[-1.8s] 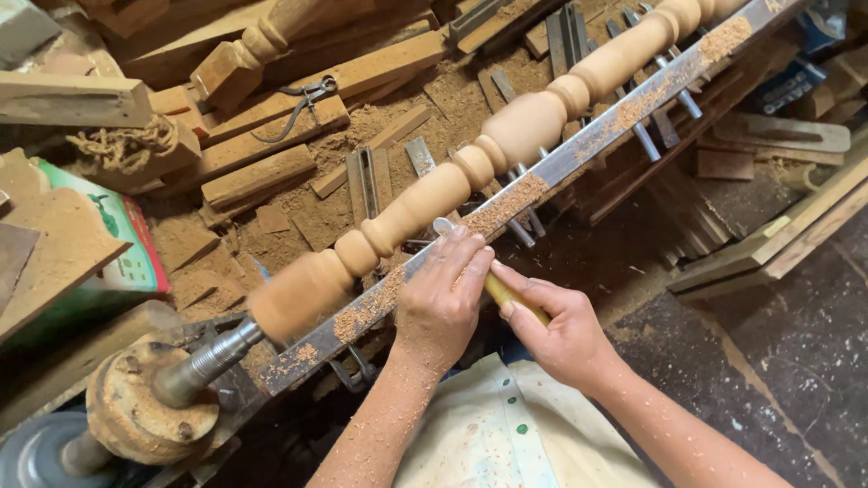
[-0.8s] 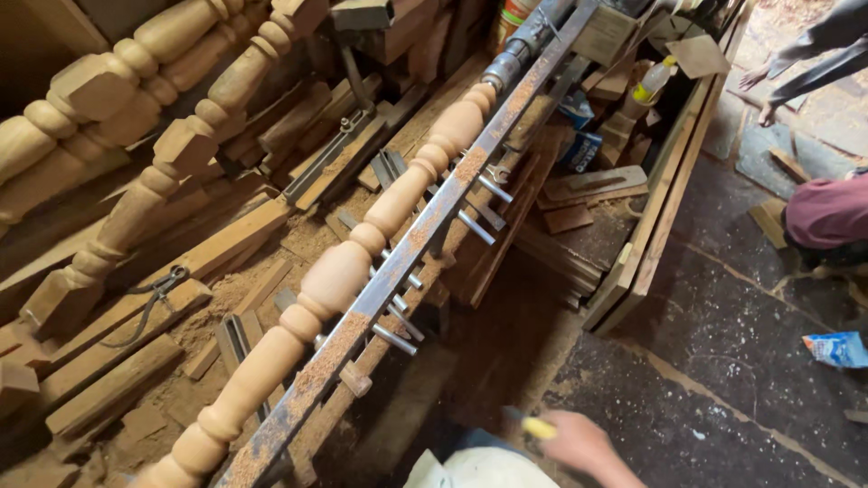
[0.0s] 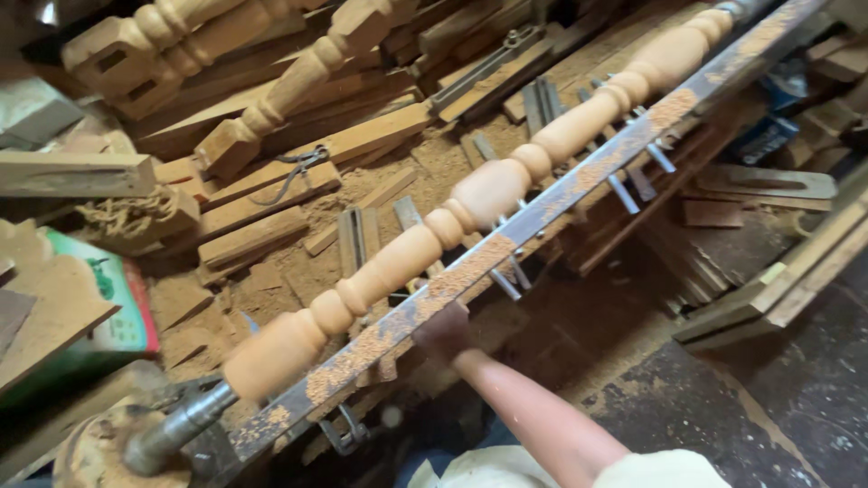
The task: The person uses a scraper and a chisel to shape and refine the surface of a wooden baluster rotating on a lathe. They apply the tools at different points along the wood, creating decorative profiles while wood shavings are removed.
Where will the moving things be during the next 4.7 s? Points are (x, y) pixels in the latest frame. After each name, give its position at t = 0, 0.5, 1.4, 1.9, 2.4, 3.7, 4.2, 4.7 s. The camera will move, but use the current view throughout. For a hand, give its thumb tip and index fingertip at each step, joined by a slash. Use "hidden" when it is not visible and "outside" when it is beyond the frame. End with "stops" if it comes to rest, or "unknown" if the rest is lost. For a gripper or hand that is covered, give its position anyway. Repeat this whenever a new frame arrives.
yellow-handled scraper: (482, 338) (401, 291) stops
wide flat chisel with wooden handle: (410, 220) (433, 280) (544, 280) (541, 294) (524, 333) (491, 370) (489, 371) (481, 373)
right hand: (425, 339)/(434, 332) (446, 312)/(447, 296) (601, 272)/(552, 263) (599, 299)/(550, 280) (577, 358)/(540, 320) (538, 412)/(518, 359) (539, 418)/(522, 362) (533, 421)/(519, 366)

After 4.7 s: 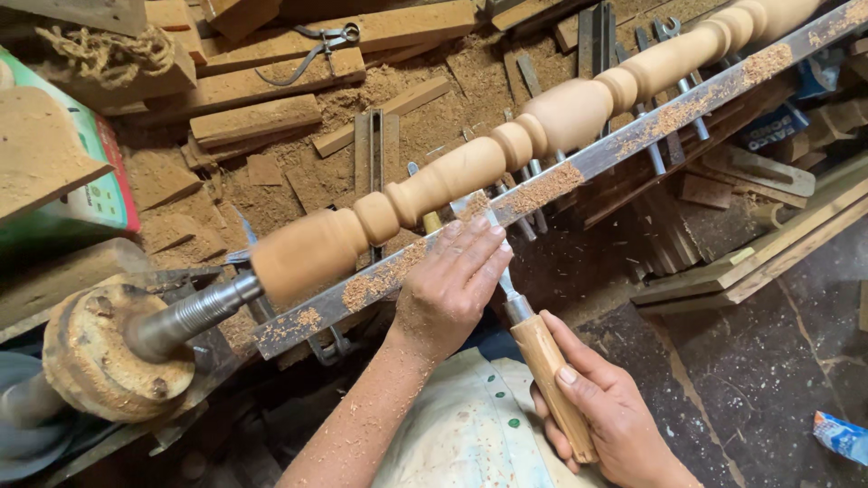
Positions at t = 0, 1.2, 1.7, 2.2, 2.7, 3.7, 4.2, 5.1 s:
wide flat chisel with wooden handle: (522, 319) (513, 322) (510, 322) (508, 323) (505, 327) (511, 324) (513, 323) (521, 319)
right hand: (562, 371)/(544, 317) (552, 378)/(535, 321) (549, 377)/(532, 320) (546, 379)/(530, 323) (543, 384)/(527, 327) (546, 378)/(529, 323) (550, 378)/(533, 322) (558, 374)/(538, 321)

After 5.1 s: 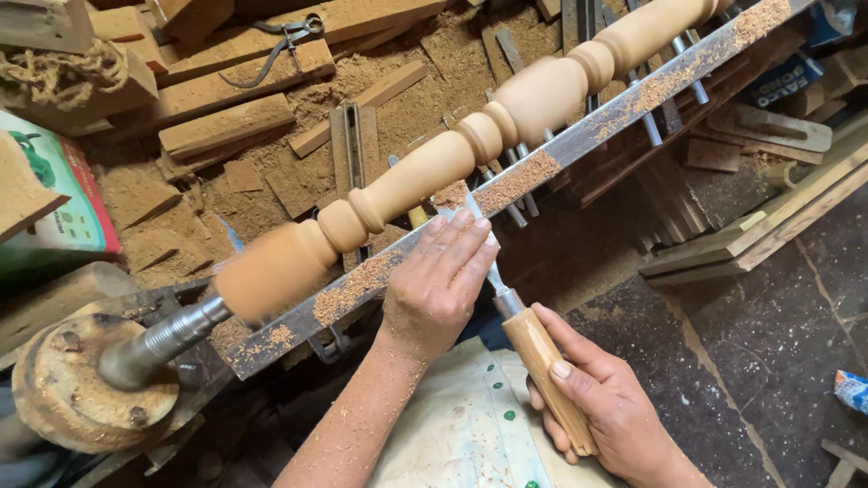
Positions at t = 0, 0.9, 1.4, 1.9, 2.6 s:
wide flat chisel with wooden handle: (514, 313) (595, 231) (600, 196) (575, 266) (522, 305)
left hand: (478, 264)/(488, 241) (531, 246)/(538, 205) (542, 224)/(540, 185) (525, 234)/(531, 207) (485, 257)/(495, 235)
right hand: (557, 367)/(535, 310) (661, 246)/(604, 218) (662, 193)/(601, 182) (632, 298)/(585, 260) (563, 347)/(539, 294)

